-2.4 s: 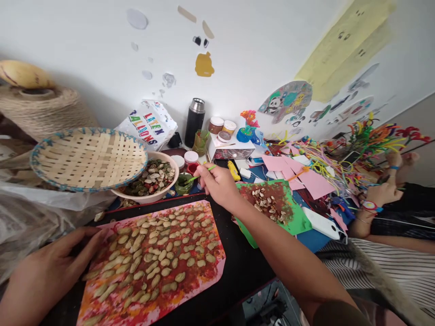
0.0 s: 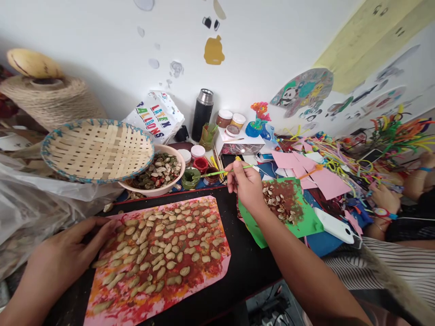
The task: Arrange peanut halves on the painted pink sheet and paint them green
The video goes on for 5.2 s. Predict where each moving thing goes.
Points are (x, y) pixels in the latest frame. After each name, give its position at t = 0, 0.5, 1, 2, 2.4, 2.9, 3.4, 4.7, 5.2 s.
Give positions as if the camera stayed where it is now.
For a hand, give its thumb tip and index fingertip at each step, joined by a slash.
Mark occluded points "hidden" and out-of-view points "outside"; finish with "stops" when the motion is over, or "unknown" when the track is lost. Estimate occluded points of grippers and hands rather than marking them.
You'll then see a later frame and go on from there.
green paintbrush: (228, 171) (228, 173) (228, 174) (232, 173) (231, 176) (229, 177) (230, 176) (222, 172) (222, 178)
woven bamboo tray with blue rim: (98, 150) (98, 150) (98, 150) (98, 150) (102, 149) (70, 139) (27, 126) (79, 148) (79, 148)
left hand: (106, 223)/(111, 226) (106, 225)/(111, 227) (107, 225)/(110, 226) (118, 227)/(120, 230) (114, 184)/(114, 174) unknown
right hand: (230, 158)/(227, 173) (236, 161)/(231, 176) (235, 161)/(230, 178) (240, 159)/(233, 174) (239, 163)/(232, 177) (241, 163)/(232, 176) (243, 162)/(236, 175) (230, 156)/(221, 171) (223, 166)/(213, 181)

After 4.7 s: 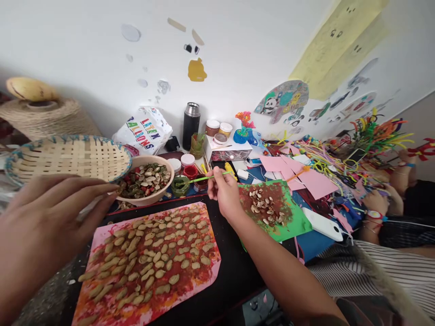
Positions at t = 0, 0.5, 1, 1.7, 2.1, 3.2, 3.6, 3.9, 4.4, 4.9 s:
green paintbrush: (207, 177) (207, 183) (205, 187) (208, 186) (209, 187) (211, 185) (212, 185) (212, 187) (210, 186) (208, 188)
small wooden stick: hidden hidden hidden (209, 147) (132, 192) (160, 208) (166, 205) hidden hidden hidden
right hand: (212, 162)/(208, 177) (207, 171)/(200, 187) (199, 178)/(193, 192) (211, 175)/(203, 190) (211, 174)/(204, 188) (219, 169)/(212, 185) (218, 172)/(211, 187) (218, 172)/(213, 189) (211, 176)/(209, 190) (211, 176)/(204, 189)

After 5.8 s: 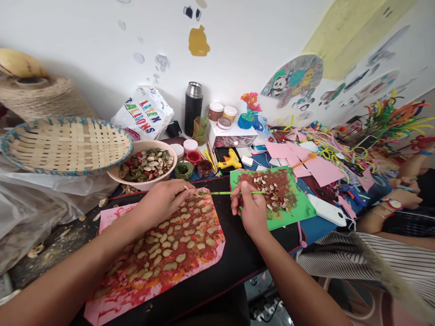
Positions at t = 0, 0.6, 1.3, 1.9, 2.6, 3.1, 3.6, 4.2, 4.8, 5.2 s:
green paintbrush: (230, 193) (229, 196) (227, 194) (225, 194) (219, 196) (218, 198) (223, 198) (218, 195) (225, 196) (225, 197)
left hand: (194, 190)/(194, 197) (194, 188)/(191, 196) (194, 189)/(190, 195) (187, 188)/(182, 196) stops
right hand: (242, 178)/(233, 196) (235, 182)/(230, 200) (236, 180)/(229, 198) (232, 181)/(226, 199) (226, 183)/(220, 201) (225, 185)/(218, 203) (227, 184)/(222, 202) (226, 183)/(220, 201) (234, 184)/(228, 202) (234, 185)/(227, 203)

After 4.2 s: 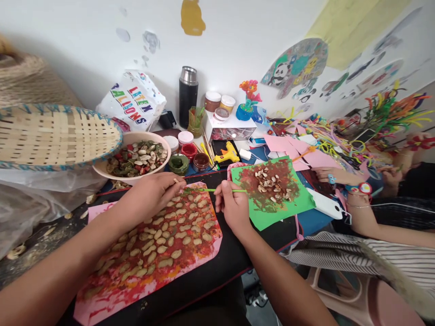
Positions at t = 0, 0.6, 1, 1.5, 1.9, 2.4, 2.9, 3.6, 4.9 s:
green paintbrush: (215, 190) (223, 191) (223, 192) (216, 192) (205, 191) (204, 193) (207, 195) (206, 193) (224, 192)
left hand: (186, 183)/(180, 192) (186, 183)/(179, 194) (186, 183)/(181, 192) (176, 182)/(172, 189) (176, 183)/(172, 191) (176, 182)/(170, 192) (175, 183)/(169, 193) (176, 183)/(169, 193) (188, 183)/(181, 193)
right hand: (224, 177)/(217, 196) (232, 178)/(225, 197) (232, 179)/(224, 198) (225, 180)/(216, 199) (210, 178)/(204, 198) (210, 181)/(205, 200) (210, 182)/(206, 201) (211, 181)/(207, 200) (234, 180)/(225, 198)

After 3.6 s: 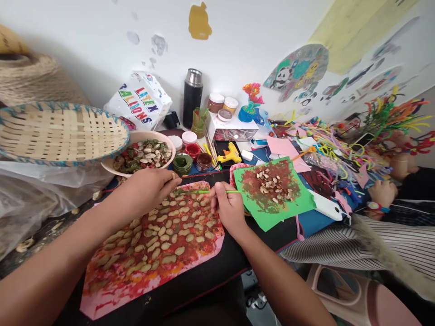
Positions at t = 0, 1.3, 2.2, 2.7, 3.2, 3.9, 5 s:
green paintbrush: (209, 191) (227, 191) (223, 192) (219, 192) (223, 193) (219, 193) (216, 196)
left hand: (180, 181)/(173, 191) (192, 181)/(184, 192) (192, 182)/(183, 193) (190, 182)/(180, 193) (191, 182)/(184, 191) stops
right hand: (215, 180)/(210, 198) (238, 179)/(228, 197) (233, 179)/(223, 197) (229, 180)/(220, 198) (233, 182)/(222, 198) (229, 182)/(220, 199) (225, 186)/(216, 204)

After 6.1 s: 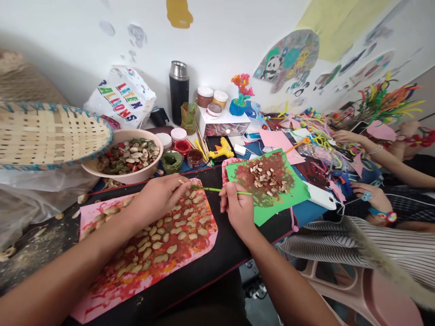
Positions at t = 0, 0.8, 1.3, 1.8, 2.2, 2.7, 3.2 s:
small wooden stick: (184, 183) (182, 183) (180, 183) (180, 183) (181, 182) (181, 182) (173, 179)
left hand: (191, 184)/(189, 191) (189, 183)/(187, 191) (190, 184)/(187, 191) (190, 184)/(187, 191) (190, 183)/(187, 192) (189, 184)/(186, 190) (184, 179)/(179, 188)
right hand: (229, 181)/(221, 197) (231, 185)/(221, 201) (232, 183)/(223, 200) (237, 182)/(227, 198) stops

